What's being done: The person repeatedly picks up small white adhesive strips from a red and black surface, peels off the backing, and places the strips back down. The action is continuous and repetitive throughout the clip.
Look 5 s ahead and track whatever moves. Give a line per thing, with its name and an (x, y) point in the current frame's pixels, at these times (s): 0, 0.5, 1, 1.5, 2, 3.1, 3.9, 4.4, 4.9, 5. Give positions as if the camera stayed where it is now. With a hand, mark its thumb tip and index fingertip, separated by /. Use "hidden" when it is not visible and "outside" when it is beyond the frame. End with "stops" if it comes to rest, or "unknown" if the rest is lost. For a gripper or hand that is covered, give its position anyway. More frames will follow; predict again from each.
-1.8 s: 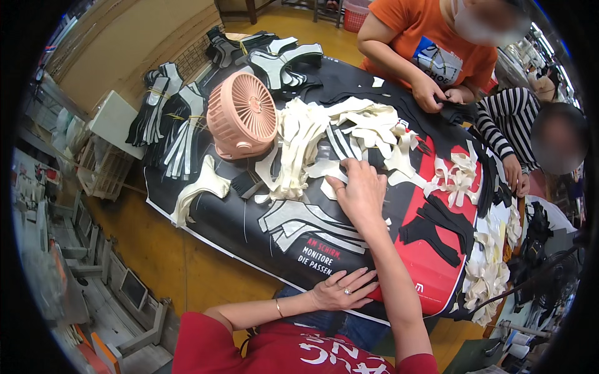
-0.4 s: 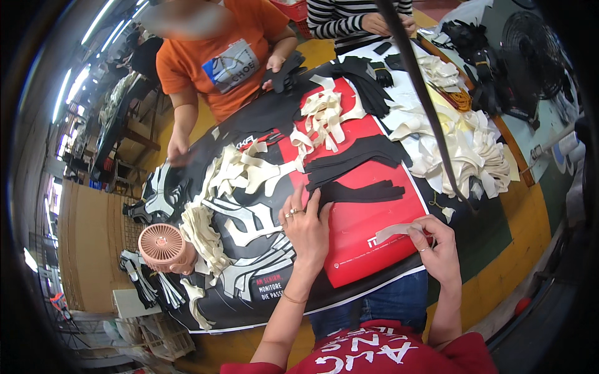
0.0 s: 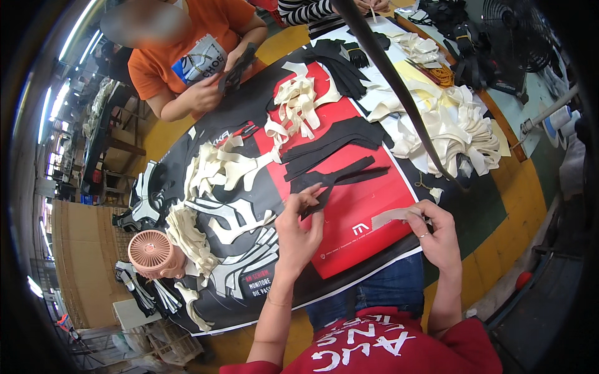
white adhesive strip: (393, 215) (413, 244) (358, 237) (336, 220) (340, 219) (339, 217) (337, 222) (333, 223) (327, 224) (314, 231)
black fabric piece: (323, 190) (332, 225) (334, 214) (328, 215) (325, 217) (328, 210) (327, 215) (328, 214) (324, 215) (311, 221)
left hand: (317, 203)/(314, 200) (329, 235)/(303, 216) (351, 264)/(330, 237) (347, 267)/(332, 248) (347, 268)/(331, 247) (348, 271)/(328, 244) (361, 265)/(329, 225) (363, 262)/(340, 223) (384, 266)/(362, 223) (370, 266)/(346, 226)
right hand: (410, 216)/(406, 215) (421, 238)/(420, 230) (352, 241)/(352, 228) (332, 223)/(332, 214) (332, 223)/(330, 214) (342, 211)/(343, 191) (365, 216)/(368, 200) (366, 214)/(371, 200) (370, 215)/(372, 201) (381, 222)/(384, 209)

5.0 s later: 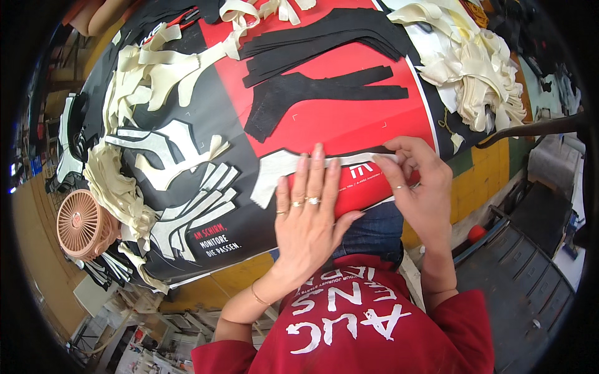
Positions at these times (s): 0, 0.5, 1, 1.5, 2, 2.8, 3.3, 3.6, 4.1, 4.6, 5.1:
white adhesive strip: (285, 163) (279, 166) (279, 165) (278, 164) (281, 167) (281, 166) (281, 165) (281, 164) (292, 212) (156, 241) (156, 241)
black fabric piece: (285, 153) (280, 156) (280, 155) (279, 153) (282, 156) (281, 157) (281, 156) (282, 150) (296, 196) (174, 224) hidden
left hand: (358, 214)/(333, 160) (360, 217)/(336, 164) (363, 211)/(336, 163) (363, 211)/(337, 161) (376, 214)/(358, 163) (376, 205)/(354, 157) (368, 200)/(351, 156) (382, 205)/(363, 156) (340, 210)/(343, 189) (208, 220)/(178, 217) (231, 224)/(226, 218)
right hand: (383, 162)/(390, 144) (384, 153)/(399, 125) (384, 160)/(404, 143) (381, 151)/(403, 141) (378, 161)/(395, 158) (380, 156)/(392, 152) (378, 171)/(384, 146) (393, 161)/(396, 134) (409, 149)/(412, 129) (339, 155)/(338, 139) (187, 161)/(178, 146)

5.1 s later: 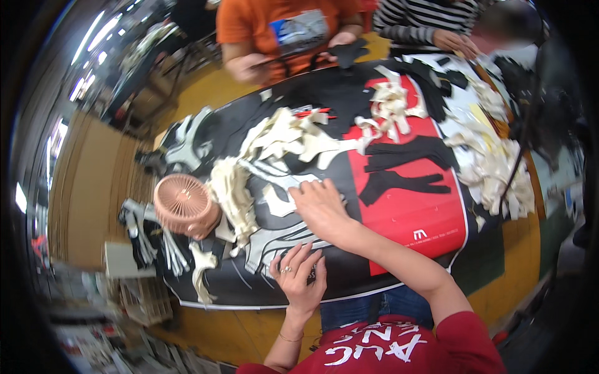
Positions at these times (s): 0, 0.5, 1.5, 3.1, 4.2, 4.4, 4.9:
cream backing sheet: (281, 207) (304, 234) (398, 253) (396, 255) (393, 259) (381, 260) (354, 245)
left hand: (318, 259)/(319, 252) (298, 240)/(284, 217) (382, 258)/(386, 256) (386, 262)/(389, 253) (379, 260)/(382, 256) (360, 245)/(365, 247) (325, 231)/(331, 230)
right hand: (298, 207)/(296, 194) (338, 239)/(334, 231) (397, 242)/(395, 232) (402, 262)/(394, 260) (398, 270)/(398, 267) (400, 279)/(405, 261) (389, 273)/(392, 265)

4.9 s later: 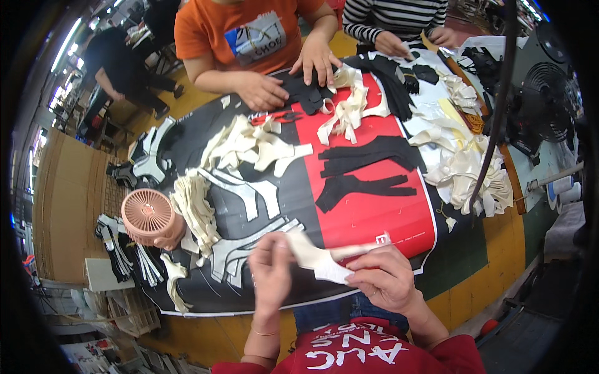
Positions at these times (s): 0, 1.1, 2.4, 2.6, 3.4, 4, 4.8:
cream backing sheet: (312, 253) (205, 222) stops
white adhesive strip: (332, 271) (290, 252) (381, 244) (384, 224) (383, 214) stops
black fabric piece: (386, 148) (395, 147) (380, 210) (380, 210) (384, 205) stops
left hand: (282, 240)/(289, 238) (287, 243)/(297, 246) (370, 254)/(371, 239) (367, 226)/(369, 219) (366, 222)/(373, 213) (366, 225)/(373, 212) (364, 228)/(371, 212)
right hand: (349, 281)/(349, 274) (392, 153)/(407, 138) (395, 235)/(401, 219) (393, 225)/(402, 218) (393, 212)/(407, 205) (396, 216)/(409, 209) (400, 225)/(409, 221)

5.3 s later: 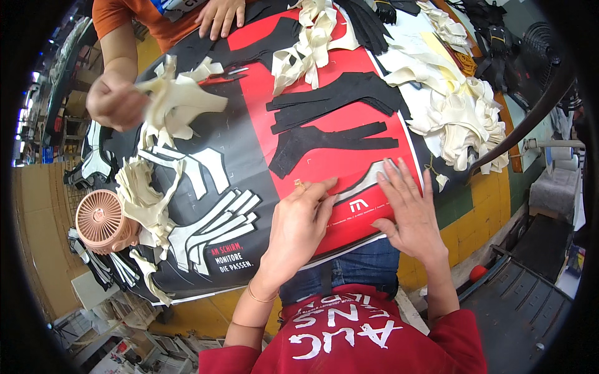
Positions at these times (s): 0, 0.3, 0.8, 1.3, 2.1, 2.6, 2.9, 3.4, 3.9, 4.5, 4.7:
white adhesive strip: (377, 171) (385, 173) (383, 173) (385, 170) (385, 172) (386, 171) (385, 171) (386, 169) (372, 189) (363, 215) (346, 222)
black fabric piece: (374, 164) (385, 163) (385, 162) (383, 161) (382, 162) (383, 161) (382, 161) (385, 160) (371, 181) (359, 211) (339, 224)
left hand: (332, 199)/(333, 181) (334, 206)/(331, 192) (332, 203)/(326, 192) (323, 212)/(318, 199) (318, 218)/(308, 210) (311, 204)/(305, 208) (312, 208)/(306, 210) (337, 243)/(322, 207) (357, 229)/(340, 198) (355, 227)/(353, 208) (334, 236)/(324, 219)
right hand: (367, 223)/(379, 174) (359, 224)/(371, 176) (357, 219)/(357, 181) (331, 239)/(341, 193) (330, 237)/(332, 196) (331, 237)/(332, 196) unknown

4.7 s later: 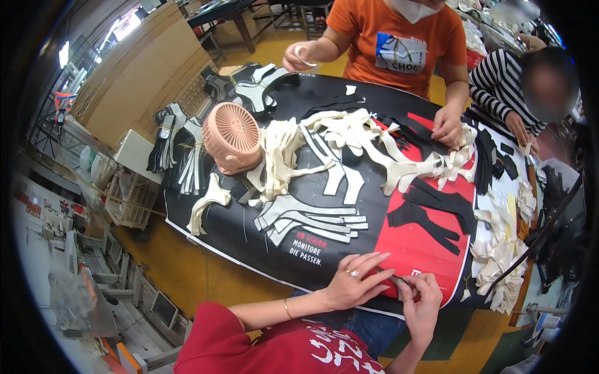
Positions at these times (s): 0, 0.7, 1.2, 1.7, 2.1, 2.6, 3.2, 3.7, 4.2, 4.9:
cream backing sheet: (279, 176) (279, 176) (281, 174) (333, 160) (392, 237) (398, 264) (402, 278) (412, 291) (412, 289) (395, 281)
white adhesive strip: (401, 280) (333, 165) (334, 171) (335, 176) stops
black fabric piece: (398, 278) (335, 162) hidden hidden hidden hidden hidden hidden hidden hidden
left hand: (383, 287)/(391, 269) (363, 272)/(367, 262) (365, 278)/(372, 270) (363, 272)/(369, 263) (371, 261)/(381, 245) (391, 257)/(398, 263) (396, 269)/(399, 274) (397, 291)/(410, 284) (395, 291)/(409, 283) (386, 277)/(390, 276)
right hand: (402, 284)/(406, 279) (322, 183)/(327, 181) (317, 178)/(324, 172) (350, 150)/(346, 160) (407, 235)/(398, 241) (416, 272)/(416, 264) (421, 288)/(435, 288) (406, 299)/(405, 295) (404, 300)/(405, 296) (396, 310)/(414, 297)

